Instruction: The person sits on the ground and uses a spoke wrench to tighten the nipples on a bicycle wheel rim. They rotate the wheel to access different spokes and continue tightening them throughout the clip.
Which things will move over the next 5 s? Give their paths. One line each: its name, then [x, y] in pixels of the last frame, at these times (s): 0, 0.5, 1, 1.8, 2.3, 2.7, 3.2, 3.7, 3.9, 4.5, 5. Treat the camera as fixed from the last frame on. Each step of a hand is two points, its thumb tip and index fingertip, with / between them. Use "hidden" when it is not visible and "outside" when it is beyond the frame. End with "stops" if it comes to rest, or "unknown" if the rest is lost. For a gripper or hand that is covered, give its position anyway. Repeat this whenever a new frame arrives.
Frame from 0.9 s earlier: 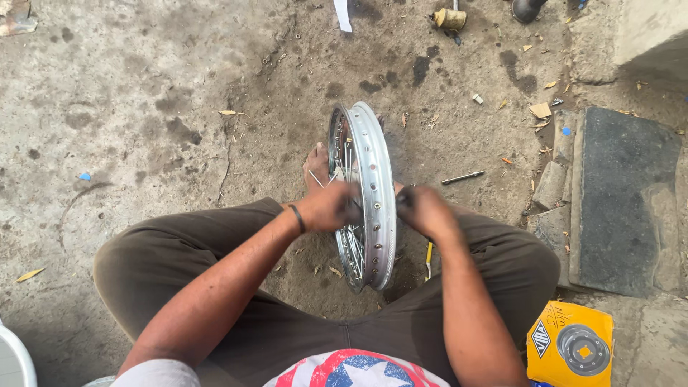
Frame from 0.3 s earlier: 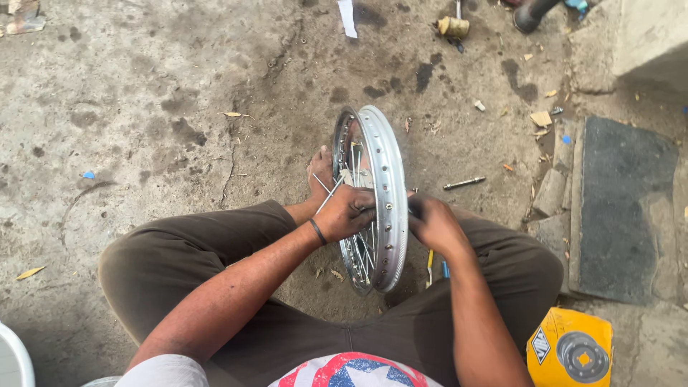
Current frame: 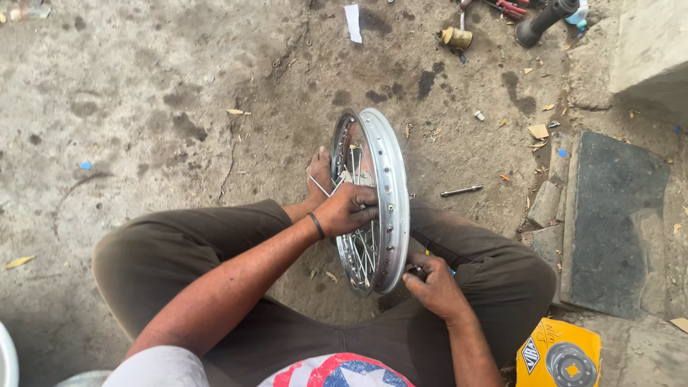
silver spoked wheel with double rim: [371, 202] [362, 218] [362, 217] [363, 223] [362, 222] [363, 221] stops
small metal spoke wrench: [416, 272] [409, 246] [403, 209] [404, 202] [408, 191] [412, 184] hidden hidden hidden [416, 197] [417, 195]
left hand: [381, 213]/[387, 207] [364, 188]/[372, 184] [373, 183]/[371, 192] [375, 196]/[369, 209] [374, 195]/[379, 190] [377, 199]/[372, 168] [393, 208]/[367, 165] [385, 197]/[381, 174] [388, 199]/[381, 175] [386, 199]/[373, 201] [383, 199]/[383, 207]
right hand: [404, 278]/[397, 263] [391, 243]/[391, 253] [397, 221]/[392, 205] [391, 204]/[389, 197] [402, 189]/[404, 182] [411, 192]/[395, 192] [400, 182]/[381, 186] [393, 185]/[381, 180] [389, 189]/[383, 178] [421, 193]/[403, 196] [413, 195]/[406, 194]

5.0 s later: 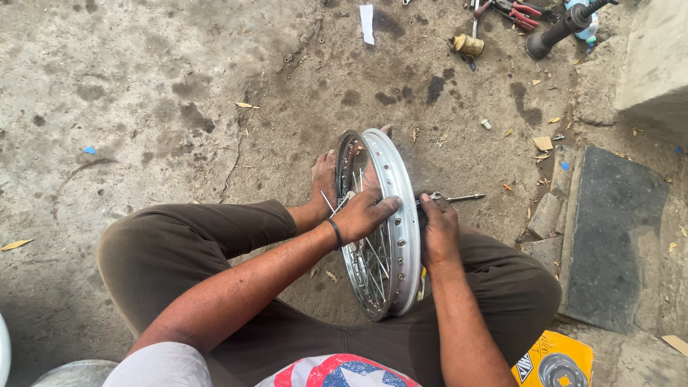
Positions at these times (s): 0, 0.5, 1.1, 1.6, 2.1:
small metal spoke wrench: [429, 199] [428, 213] [427, 231] [433, 211] hidden
left hand: [395, 200]/[393, 208] [397, 199]/[396, 213] [397, 202]/[392, 212] [396, 201]/[391, 196] [397, 211]/[388, 177]
right hand: [425, 198]/[418, 197] [420, 213]/[420, 205] [419, 228]/[420, 207] [433, 215]/[422, 210] [416, 194]/[395, 195]

